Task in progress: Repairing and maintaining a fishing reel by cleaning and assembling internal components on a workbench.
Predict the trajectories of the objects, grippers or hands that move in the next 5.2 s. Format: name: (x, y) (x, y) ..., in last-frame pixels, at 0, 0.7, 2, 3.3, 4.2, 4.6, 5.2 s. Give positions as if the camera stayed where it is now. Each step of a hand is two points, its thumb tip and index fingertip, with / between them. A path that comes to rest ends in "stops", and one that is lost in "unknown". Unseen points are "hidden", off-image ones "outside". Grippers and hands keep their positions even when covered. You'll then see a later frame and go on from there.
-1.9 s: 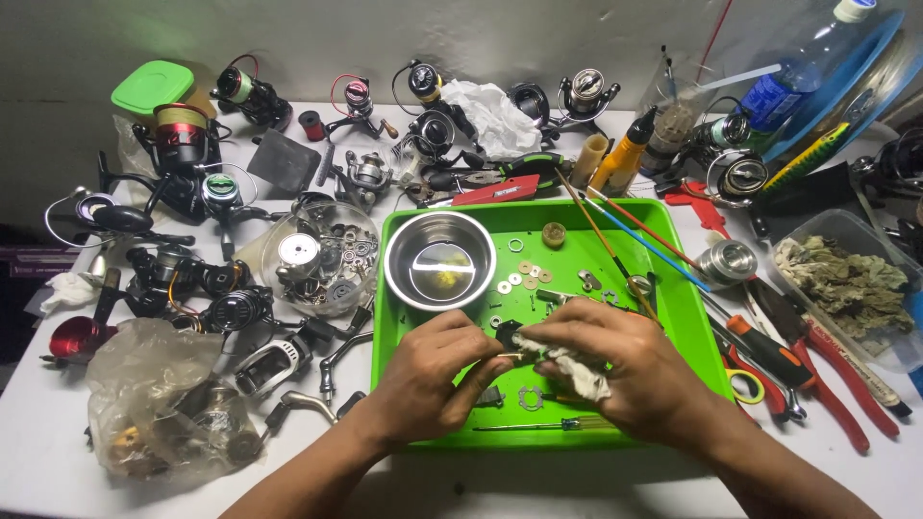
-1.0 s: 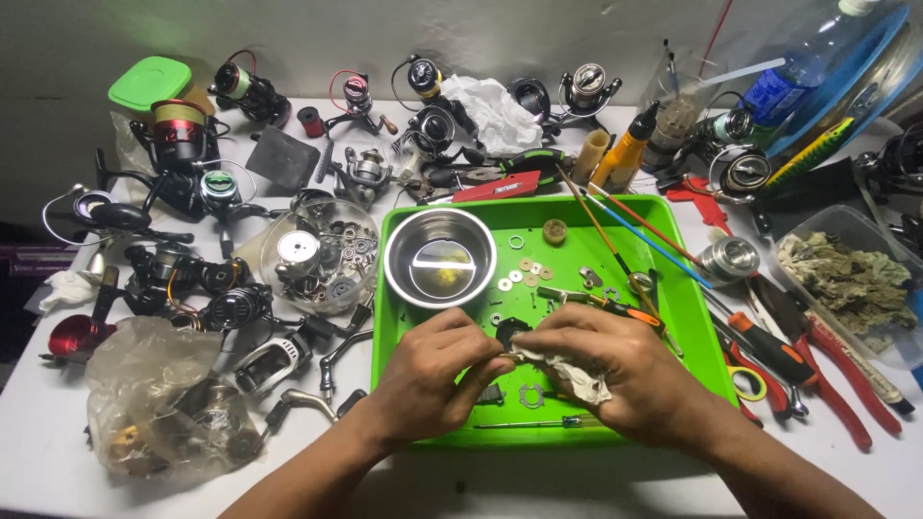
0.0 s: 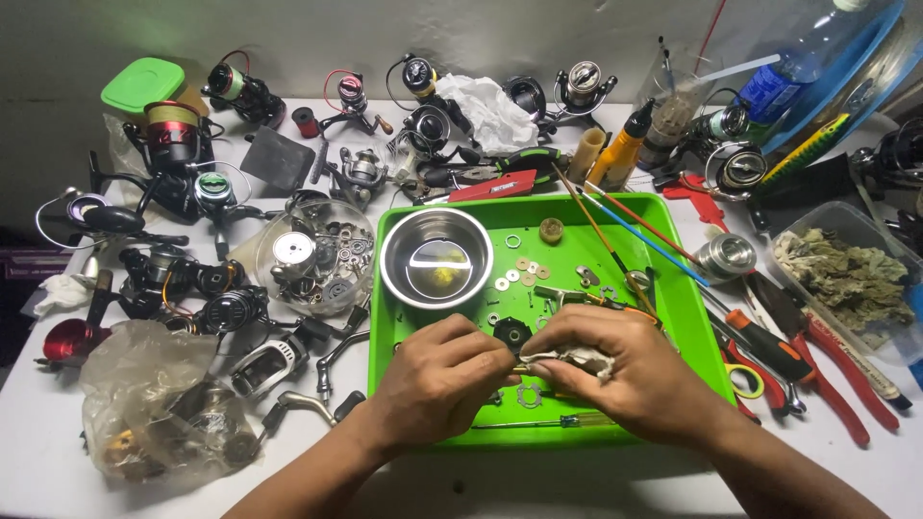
small brass pinion shaft: (519, 368) (505, 350) (510, 357) (501, 338) (505, 338) (520, 364) (517, 351)
crumpled stained wiping tissue: (580, 359) (593, 356) (582, 352) (593, 333) (577, 361) (577, 363) (585, 357)
left hand: (518, 371)/(506, 370) (500, 357)/(497, 353) (502, 358)/(496, 361) (494, 349)/(494, 340) (501, 354)/(508, 323) (514, 380)/(530, 344) (514, 374)/(525, 330)
right hand: (539, 364)/(526, 356) (543, 360)/(539, 341) (533, 358)/(528, 358) (548, 340)/(539, 324) (532, 365)/(534, 349) (531, 348)/(535, 340) (539, 345)/(542, 336)

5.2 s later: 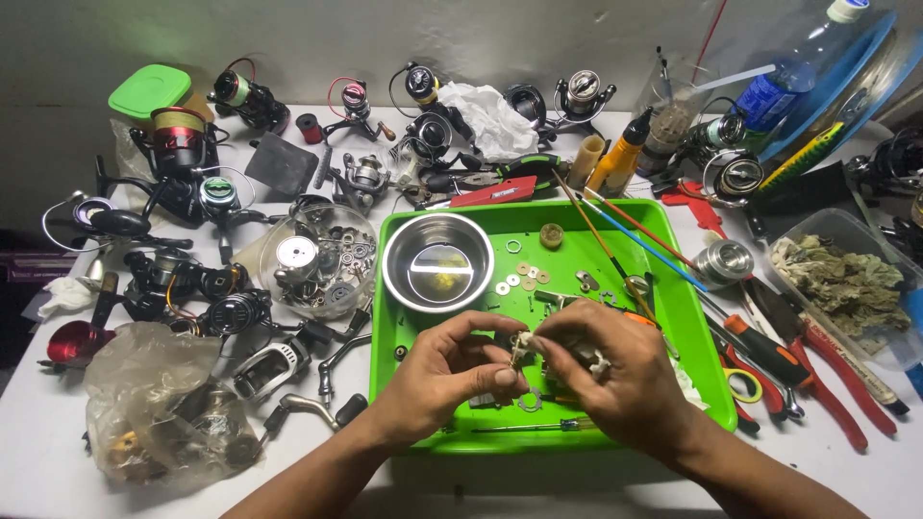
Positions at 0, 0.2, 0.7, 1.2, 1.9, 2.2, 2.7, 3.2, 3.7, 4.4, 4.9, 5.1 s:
small brass pinion shaft: (515, 353) (517, 349) (519, 352) (521, 366) (517, 348) (522, 366) (519, 363) (521, 369) (519, 356) (521, 374) (519, 367) (522, 378)
crumpled stained wiping tissue: (583, 359) (572, 379) (574, 378) (577, 368) (568, 378) (584, 363) (575, 369) (575, 374) (574, 381) (576, 374) (569, 383) (577, 378)
left hand: (512, 375)/(523, 332) (512, 381)/(522, 337) (514, 384)/(525, 335) (520, 395)/(527, 343) (515, 385)/(513, 343) (522, 396)/(525, 350) (515, 386)/(527, 339) (525, 397)/(525, 348) (521, 388)/(520, 345) (525, 400)/(524, 348) (525, 396)/(536, 357) (527, 402)/(534, 359)
right hand: (537, 347)/(540, 338) (519, 367)/(523, 361) (521, 370)/(524, 362) (531, 357)/(532, 345) (516, 370)/(520, 359) (535, 349)/(539, 341) (525, 358)/(528, 350) (524, 361)/(530, 353) (524, 370)/(528, 361) (527, 368)/(531, 357) (522, 383)/(523, 372) (528, 370)/(529, 361)

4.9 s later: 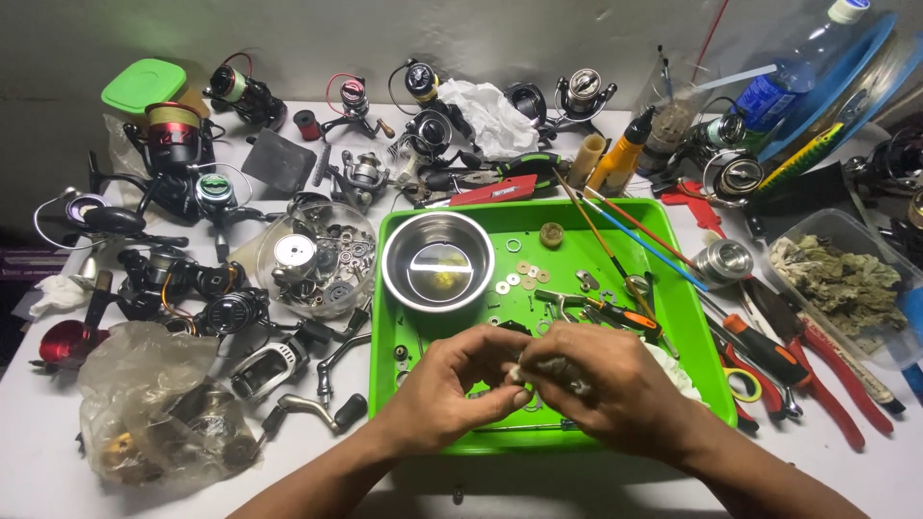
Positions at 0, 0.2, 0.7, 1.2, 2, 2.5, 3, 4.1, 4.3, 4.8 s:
small brass pinion shaft: (521, 368) (523, 378) (521, 376) (519, 373) (512, 351) (514, 347) (496, 327) (498, 327) (496, 326) (500, 336)
crumpled stained wiping tissue: (571, 383) (580, 378) (572, 379) hidden hidden hidden (595, 325) (687, 277) (687, 271) (673, 294)
left hand: (527, 397)/(537, 357) (529, 403)/(536, 359) (531, 399)/(532, 357) (528, 398)/(534, 357) (516, 379)/(510, 307) (512, 371)/(503, 306) (492, 346)/(508, 306) (496, 346)/(508, 310) (494, 344)/(509, 309) (497, 353)/(503, 301)
right hand: (524, 384)/(525, 372) (530, 371)/(531, 361) (533, 367)/(527, 362) (532, 374)/(521, 374) (538, 359)/(518, 355) (532, 360)/(512, 346) (570, 322)/(568, 312) (657, 289)/(661, 280) (665, 283)/(665, 273) (657, 303)/(672, 272)

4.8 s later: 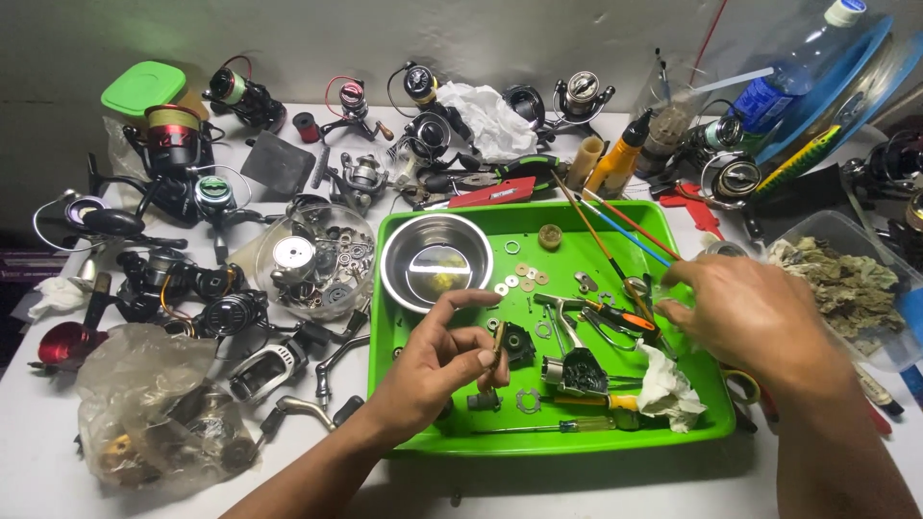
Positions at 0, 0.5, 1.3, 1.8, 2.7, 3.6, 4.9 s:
small brass pinion shaft: (498, 339) (511, 353) (520, 370) (491, 335) hidden hidden (431, 262)
crumpled stained wiping tissue: (670, 297) (652, 327) (660, 338) (660, 338) hidden hidden hidden
left hand: (494, 356)/(501, 304) (503, 370)/(509, 314) (512, 387)/(506, 350) (477, 330)/(476, 317) (434, 271)/(426, 260) (428, 266)/(420, 262) (421, 268)/(421, 263)
right hand: (654, 306)/(669, 275) (589, 329)/(591, 308) (528, 372)/(529, 365) (512, 342)/(505, 338) (458, 266)/(450, 260) (454, 270)/(450, 266) (446, 267)/(449, 261)

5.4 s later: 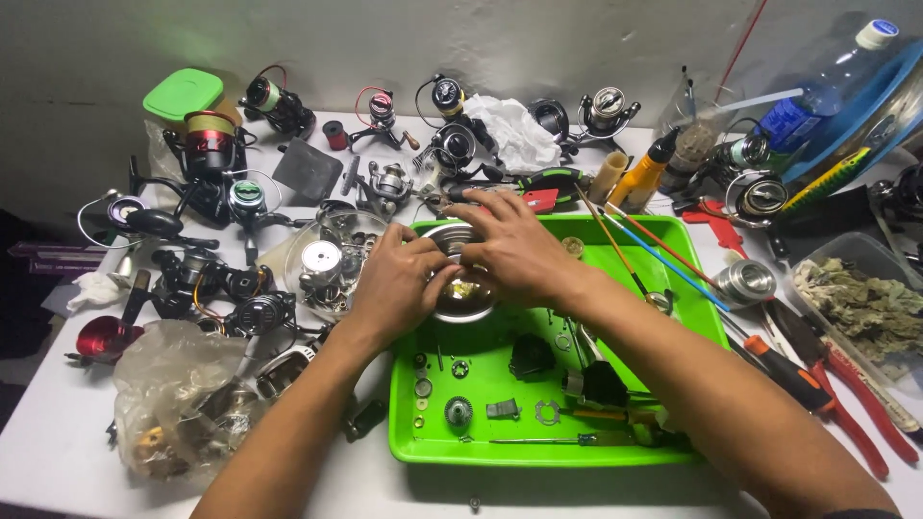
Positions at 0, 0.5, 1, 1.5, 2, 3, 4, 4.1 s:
left hand: (455, 268)/(451, 270) (445, 279)/(440, 274) (438, 281)/(434, 278) (442, 278)/(442, 272) (444, 274)/(442, 270) (451, 281)/(447, 274) (441, 260)/(434, 255) (431, 248)/(426, 248)
right hand: (461, 277)/(469, 266) (473, 280)/(472, 272) (468, 284)/(463, 276) (466, 281)/(462, 273) (486, 274)/(477, 265) (477, 283)/(476, 273) (464, 229)/(467, 215) (475, 260)/(482, 244)

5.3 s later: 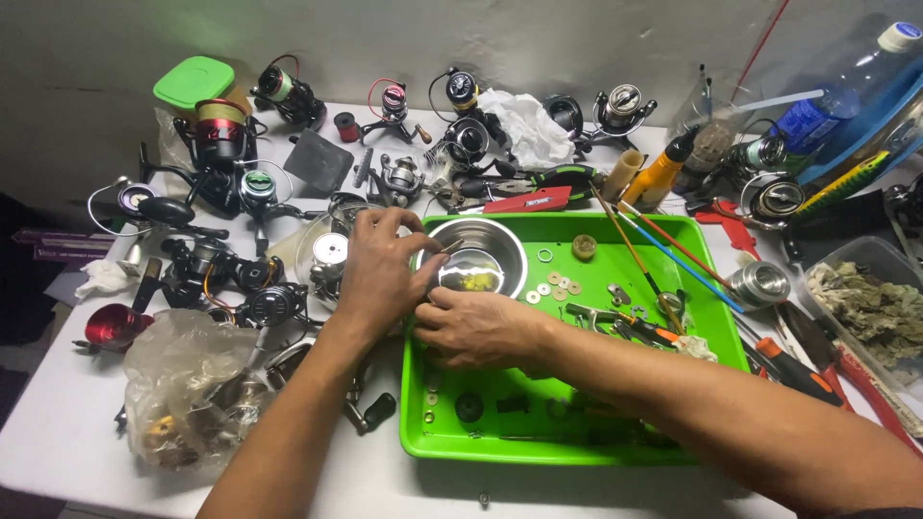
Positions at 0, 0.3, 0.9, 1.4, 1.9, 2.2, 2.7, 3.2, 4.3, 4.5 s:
small brass pinion shaft: (448, 249) (441, 240) (425, 223) (441, 250) (448, 233) (452, 229) (433, 213) (413, 196) (445, 226) (445, 223)
thin metal pin: hidden hidden hidden hidden hidden hidden hidden (442, 234) (454, 213) hidden
left hand: (438, 254)/(434, 251) (431, 246)/(423, 242) (421, 240)/(410, 238) (430, 262)/(427, 254) (436, 246)/(430, 244) (443, 241)/(435, 239) (426, 224)/(420, 224) (411, 212)/(399, 213) (452, 243)/(437, 234) (451, 244)/(435, 233)
right hand: (447, 347)/(442, 345) (435, 323)/(434, 320) (456, 268)/(448, 263) (474, 269)/(469, 266) (459, 257)/(461, 260) (467, 267)/(468, 265) (464, 265)/(465, 260) (482, 248)/(484, 243) (463, 218)/(475, 220) (479, 258)/(479, 246)

